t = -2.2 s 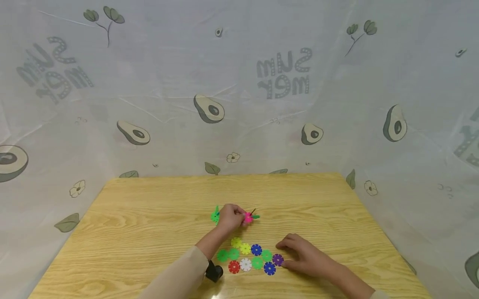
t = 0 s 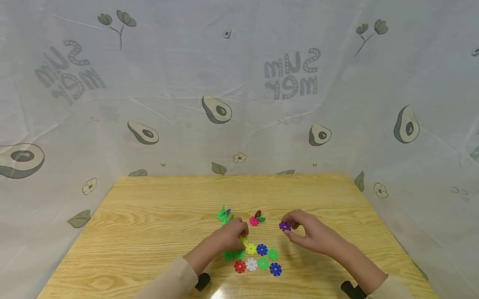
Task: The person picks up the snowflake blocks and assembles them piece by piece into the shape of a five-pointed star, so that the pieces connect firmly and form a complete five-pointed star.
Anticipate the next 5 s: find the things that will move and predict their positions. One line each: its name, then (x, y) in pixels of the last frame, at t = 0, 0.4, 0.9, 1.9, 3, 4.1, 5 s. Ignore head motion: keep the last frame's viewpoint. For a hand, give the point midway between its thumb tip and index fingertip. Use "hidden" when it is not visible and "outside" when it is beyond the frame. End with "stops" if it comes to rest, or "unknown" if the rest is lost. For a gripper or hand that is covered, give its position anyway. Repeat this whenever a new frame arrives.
purple snowflake block: (285, 226) (283, 224) (282, 225) (272, 218) (265, 217) (262, 216) (257, 211)
yellow snowflake block: (245, 243) (244, 243) (242, 243) (248, 219) (256, 219) (254, 219) (250, 215)
left hand: (250, 243) (249, 244) (248, 245) (253, 218) (260, 218) (257, 217) (253, 214)
right hand: (287, 228) (285, 226) (283, 227) (273, 221) (266, 219) (266, 219) (277, 256)

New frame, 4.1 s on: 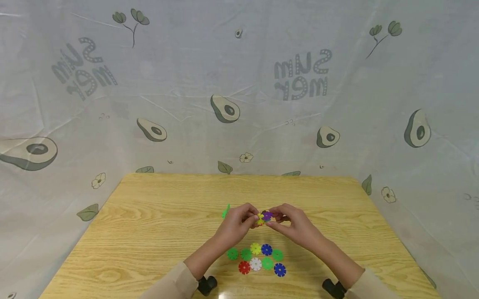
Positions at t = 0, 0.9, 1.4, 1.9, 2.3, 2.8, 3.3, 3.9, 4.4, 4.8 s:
purple snowflake block: (268, 216) (263, 211) (265, 211) (264, 210) (265, 210) (266, 211) (266, 211) (265, 210) stops
green snowflake block: (278, 255) (278, 255) (278, 256) (277, 239) (271, 218) (268, 218) (267, 218) (265, 218) stops
right hand: (272, 219) (282, 256) (281, 256) (281, 241) (278, 221) (274, 219) (271, 219) (271, 218) stops

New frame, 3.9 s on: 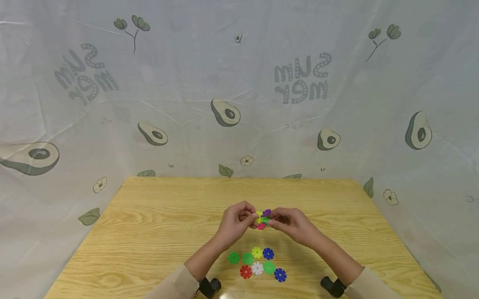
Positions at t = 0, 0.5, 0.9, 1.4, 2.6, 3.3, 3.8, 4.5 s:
purple snowflake block: (266, 213) (267, 213) (266, 210) (266, 208) (259, 191) (257, 199) (258, 205) (256, 206)
yellow snowflake block: (260, 217) (259, 216) (258, 214) (259, 213) (252, 195) (253, 203) (255, 209) (254, 211)
green snowflake block: (266, 221) (265, 220) (264, 218) (264, 214) (259, 197) (258, 204) (259, 211) (257, 212)
left hand: (262, 215) (262, 214) (261, 213) (261, 211) (260, 198) (257, 208) (257, 215) (255, 215)
right hand: (272, 221) (272, 221) (271, 218) (270, 217) (273, 217) (279, 275) stops

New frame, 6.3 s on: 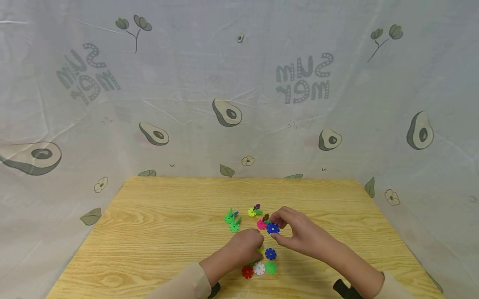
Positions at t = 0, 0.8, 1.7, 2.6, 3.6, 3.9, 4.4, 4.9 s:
blue snowflake block: (273, 228) (277, 229) (273, 226) (271, 227) (258, 215) (256, 211) (259, 212) (255, 210)
yellow snowflake block: (261, 252) (255, 234) (265, 226) (263, 226) (252, 220) stops
blue snowflake block: (270, 254) (270, 254) (270, 254) (270, 254) (270, 254) (270, 254) (270, 252) (272, 228)
left hand: (263, 256) (259, 233) (268, 226) (267, 226) (255, 219) stops
right hand: (275, 230) (278, 230) (276, 227) (271, 230) (278, 242) (277, 253) (273, 254) (274, 233)

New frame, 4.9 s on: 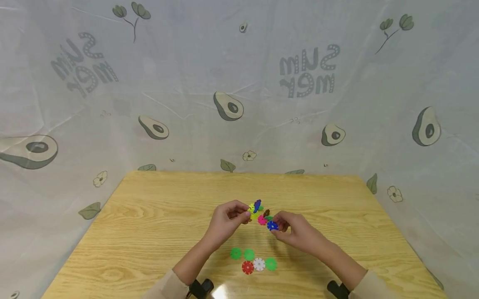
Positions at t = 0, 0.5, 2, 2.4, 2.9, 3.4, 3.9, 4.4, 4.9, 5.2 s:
blue snowflake block: (257, 207) (260, 211) (261, 209) (254, 205) (250, 200) (250, 200) (251, 203) (254, 205) stops
yellow snowflake block: (254, 214) (255, 217) (254, 216) (249, 211) (245, 208) (245, 207) (246, 209) (249, 212) stops
blue snowflake block: (273, 225) (267, 217) (261, 214) (257, 210) (253, 207) (253, 206) (254, 209) (258, 212) stops
green snowflake block: (271, 264) (271, 264) (271, 264) (271, 264) (271, 264) (272, 264) (273, 238) (270, 212) stops
left hand: (255, 213) (258, 215) (257, 213) (251, 208) (247, 205) (247, 205) (248, 208) (252, 209) stops
right hand: (276, 230) (272, 220) (266, 218) (271, 218) (275, 264) (273, 266) (277, 240) (276, 215) stops

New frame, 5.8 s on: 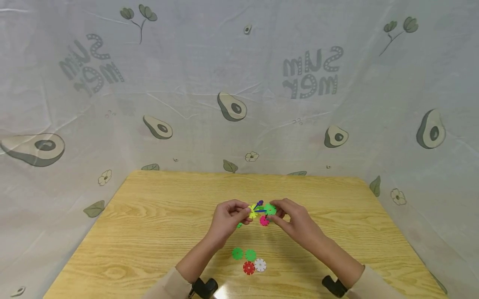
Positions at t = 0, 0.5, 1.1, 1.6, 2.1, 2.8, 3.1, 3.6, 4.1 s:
pink, brown and green snowflake assembly: (265, 221) (265, 221) (265, 221) (267, 217) (270, 212) (281, 208) (278, 206) stops
blue snowflake block: (257, 206) (257, 207) (247, 199) (247, 199) (248, 199) (247, 199) (249, 199) stops
yellow snowflake block: (253, 213) (253, 213) (244, 206) (243, 207) (245, 206) (244, 206) (246, 208) (249, 209) (251, 211)
blue snowflake block: (260, 211) (261, 211) (251, 204) (251, 205) (252, 204) (251, 204) (252, 203) (254, 204) (256, 205)
green snowflake block: (270, 210) (270, 208) (259, 202) (258, 202) (259, 201) (259, 202) (260, 201) (262, 200) (264, 200)
left hand: (254, 210) (255, 210) (246, 205) (245, 205) (247, 204) (245, 203) (248, 204) (250, 207) (252, 208)
right hand: (273, 212) (273, 211) (274, 221) (275, 221) (272, 215) (281, 210) (280, 209) (279, 203) (279, 202)

